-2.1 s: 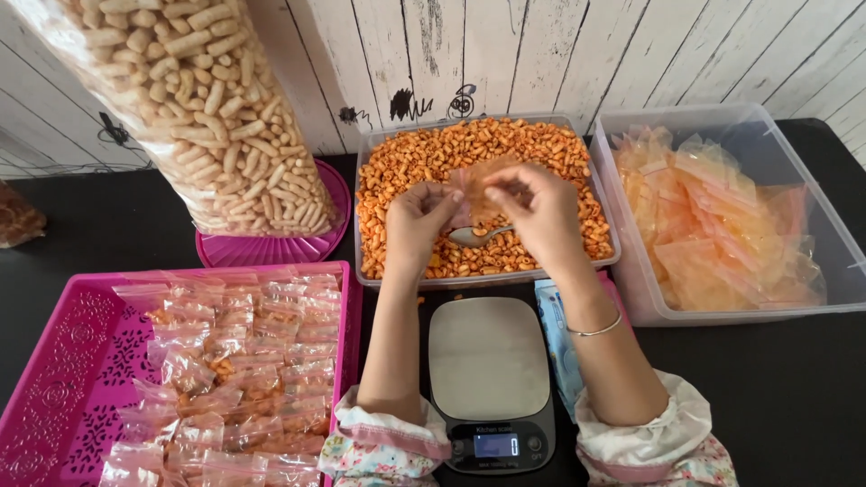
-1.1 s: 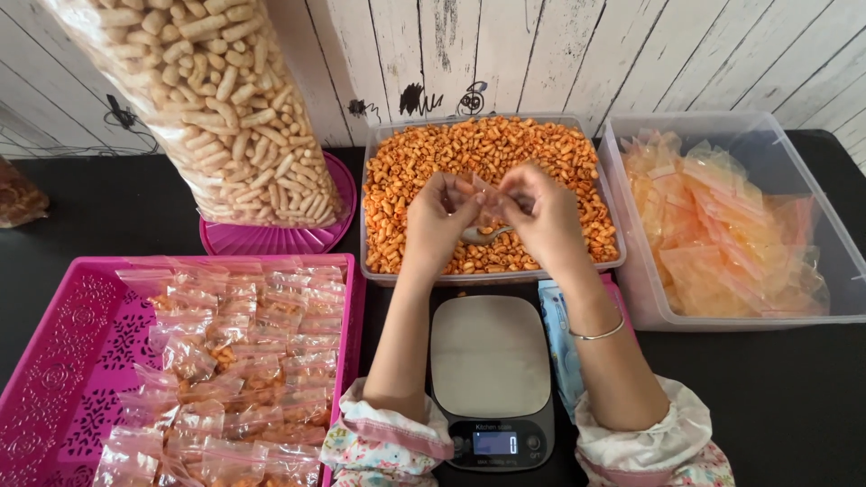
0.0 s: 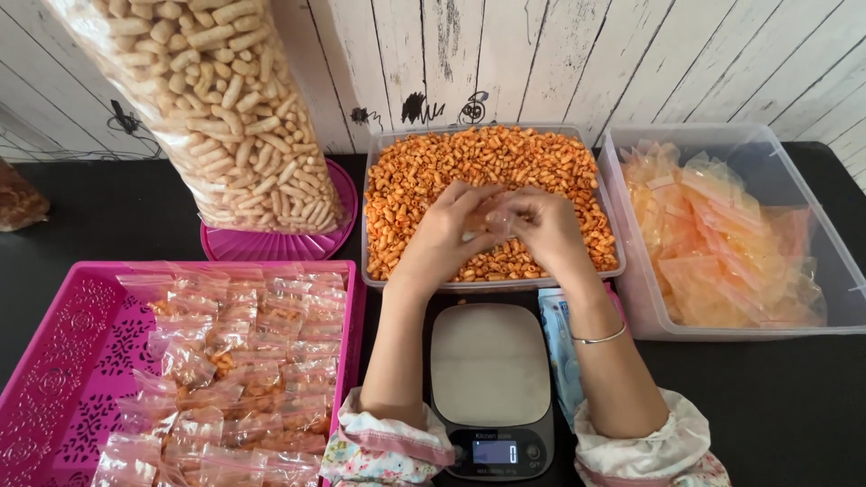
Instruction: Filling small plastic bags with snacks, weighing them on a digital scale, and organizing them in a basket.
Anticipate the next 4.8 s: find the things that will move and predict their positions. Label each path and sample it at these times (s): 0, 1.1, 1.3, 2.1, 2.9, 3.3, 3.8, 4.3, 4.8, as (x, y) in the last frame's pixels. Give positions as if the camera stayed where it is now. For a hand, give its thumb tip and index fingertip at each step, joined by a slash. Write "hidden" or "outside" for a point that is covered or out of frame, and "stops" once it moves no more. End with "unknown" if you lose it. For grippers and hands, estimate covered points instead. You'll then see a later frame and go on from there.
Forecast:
small clear zip bag: (492, 216) (496, 226) (499, 226) (478, 215) (471, 200) (472, 201) (473, 201) (475, 200) (482, 208)
metal spoon: hidden hidden hidden (522, 233) (524, 217) (562, 180) (543, 203) (561, 194) (564, 181)
left hand: (502, 245)/(507, 191) (499, 234)/(499, 208) (500, 236)/(503, 211) (500, 241)/(490, 202) (496, 218)/(469, 169) (497, 217)/(471, 168) (492, 217)/(467, 169) (493, 218)/(466, 168) (498, 226)/(475, 177)
right hand: (491, 211)/(491, 214) (501, 223)/(500, 214) (503, 222)/(498, 213) (542, 221)/(542, 215) (537, 220)/(543, 208) (605, 152)/(593, 159) (577, 179)/(564, 184) (609, 170)/(598, 173) (618, 157)/(607, 158)

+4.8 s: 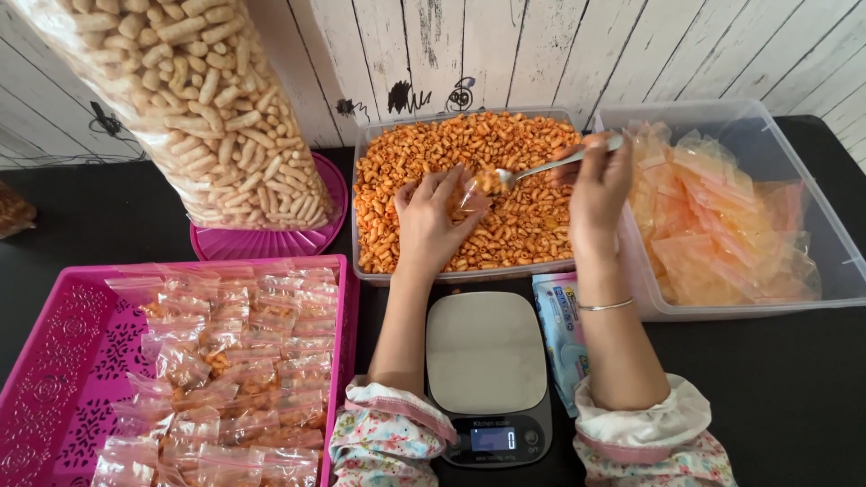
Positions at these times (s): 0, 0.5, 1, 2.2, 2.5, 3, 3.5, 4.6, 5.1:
small clear zip bag: (470, 198) (465, 196) (462, 187) (452, 184) (457, 184) (464, 186) (471, 193) (463, 197) (453, 193)
metal spoon: (548, 166) (495, 177) (514, 169) (533, 183) (546, 177) (562, 171) (546, 169) (526, 163) (522, 198)
left hand: (487, 216)/(461, 166) (485, 206)/(456, 162) (462, 196)/(448, 163) (467, 194)/(445, 165) (466, 195)/(447, 165) (471, 197)/(451, 167) (479, 206)/(463, 174) (433, 177)/(439, 176) (417, 175)/(424, 173)
right hand: (604, 140)/(593, 142) (518, 162)/(509, 160) (557, 162)/(545, 154) (580, 165)/(570, 163) (596, 156)/(588, 155) (612, 152)/(606, 150) (603, 144)/(597, 140) (582, 160)/(573, 150) (559, 178)/(564, 170)

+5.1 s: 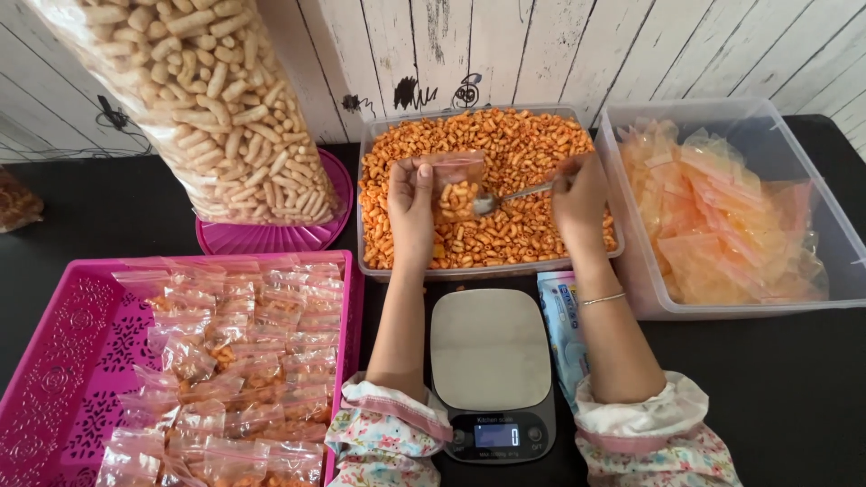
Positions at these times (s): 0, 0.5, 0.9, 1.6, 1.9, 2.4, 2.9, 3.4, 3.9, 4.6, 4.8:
small clear zip bag: (456, 185) (469, 187) (476, 188) (486, 209) (487, 225) (488, 289) (481, 351) stops
metal spoon: (525, 192) (508, 266) stops
left hand: (420, 167)/(428, 165) (432, 165)/(438, 165) (443, 167)/(449, 167) (479, 184)/(471, 177) (477, 201)/(470, 196) (465, 253)/(460, 248) (459, 316)/(459, 308) (459, 318)/(455, 301) (445, 321)/(437, 300) (444, 316)/(436, 300) (448, 306)/(436, 293)
right hand: (562, 173)/(568, 165) (465, 215)/(479, 192) (475, 196)/(481, 174) (480, 182)/(487, 176) (493, 203)/(500, 194) (499, 256)/(503, 245) (499, 314)/(502, 301) (508, 313)/(506, 292) (526, 304)/(530, 284) (524, 304)/(523, 288) (519, 307)/(519, 290)

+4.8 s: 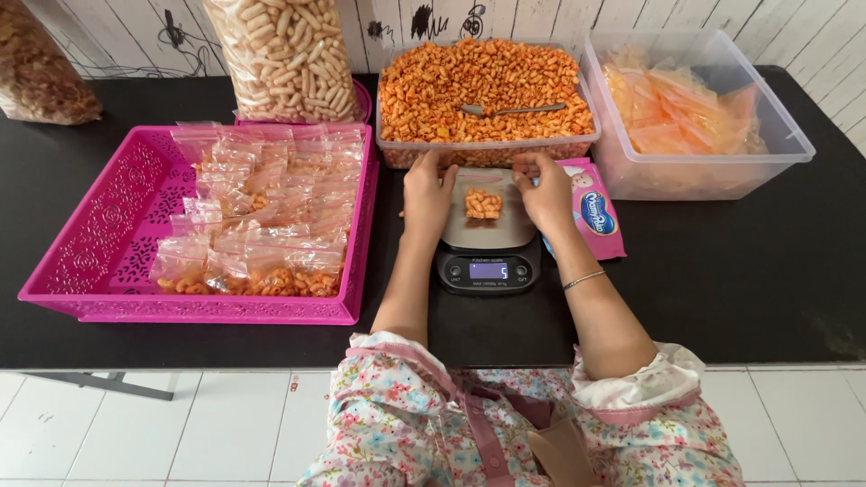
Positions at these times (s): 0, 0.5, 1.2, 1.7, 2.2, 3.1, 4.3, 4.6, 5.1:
small clear zip bag: (483, 199) (487, 198) (489, 199) (495, 181) (494, 177) (380, 132) (149, 157) (177, 172) (191, 164)
left hand: (455, 164)/(445, 157) (475, 175)/(463, 159) (483, 174)/(473, 162) (493, 163)/(490, 157) (475, 160)/(470, 158) (353, 111)/(351, 113) (126, 140)/(122, 144) (159, 162)/(158, 166) (174, 156)/(177, 159)
right hand: (514, 176)/(514, 162) (496, 193)/(506, 164) (509, 173)/(506, 157) (489, 169)/(491, 159) (513, 163)/(514, 155) (409, 113)/(412, 111) (162, 143)/(160, 135) (190, 163)/(188, 158) (216, 166)/(213, 162)

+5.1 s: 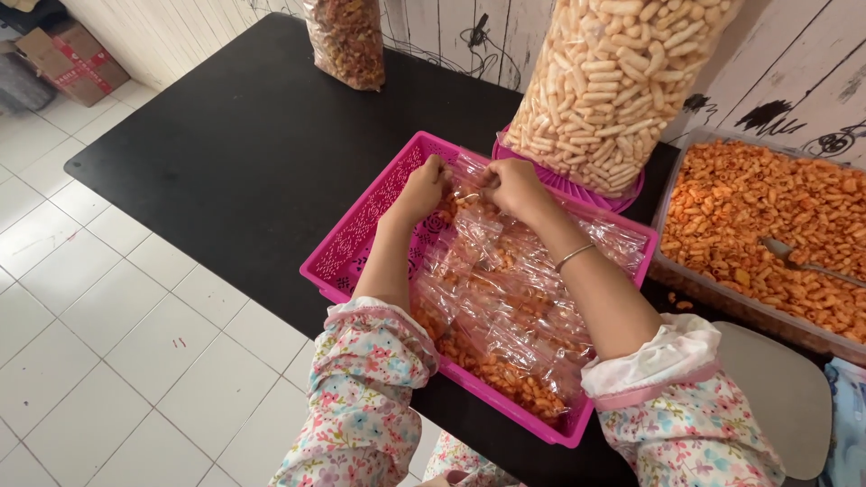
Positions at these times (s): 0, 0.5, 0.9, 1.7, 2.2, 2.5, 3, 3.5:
left hand: (452, 173)/(449, 172) (457, 179)/(453, 169) (456, 176)/(454, 170) (567, 186)/(556, 179) outside outside outside outside
right hand: (480, 194)/(478, 188) (479, 192)/(477, 184) (480, 192)/(480, 187) (585, 170)/(584, 162) outside outside outside outside

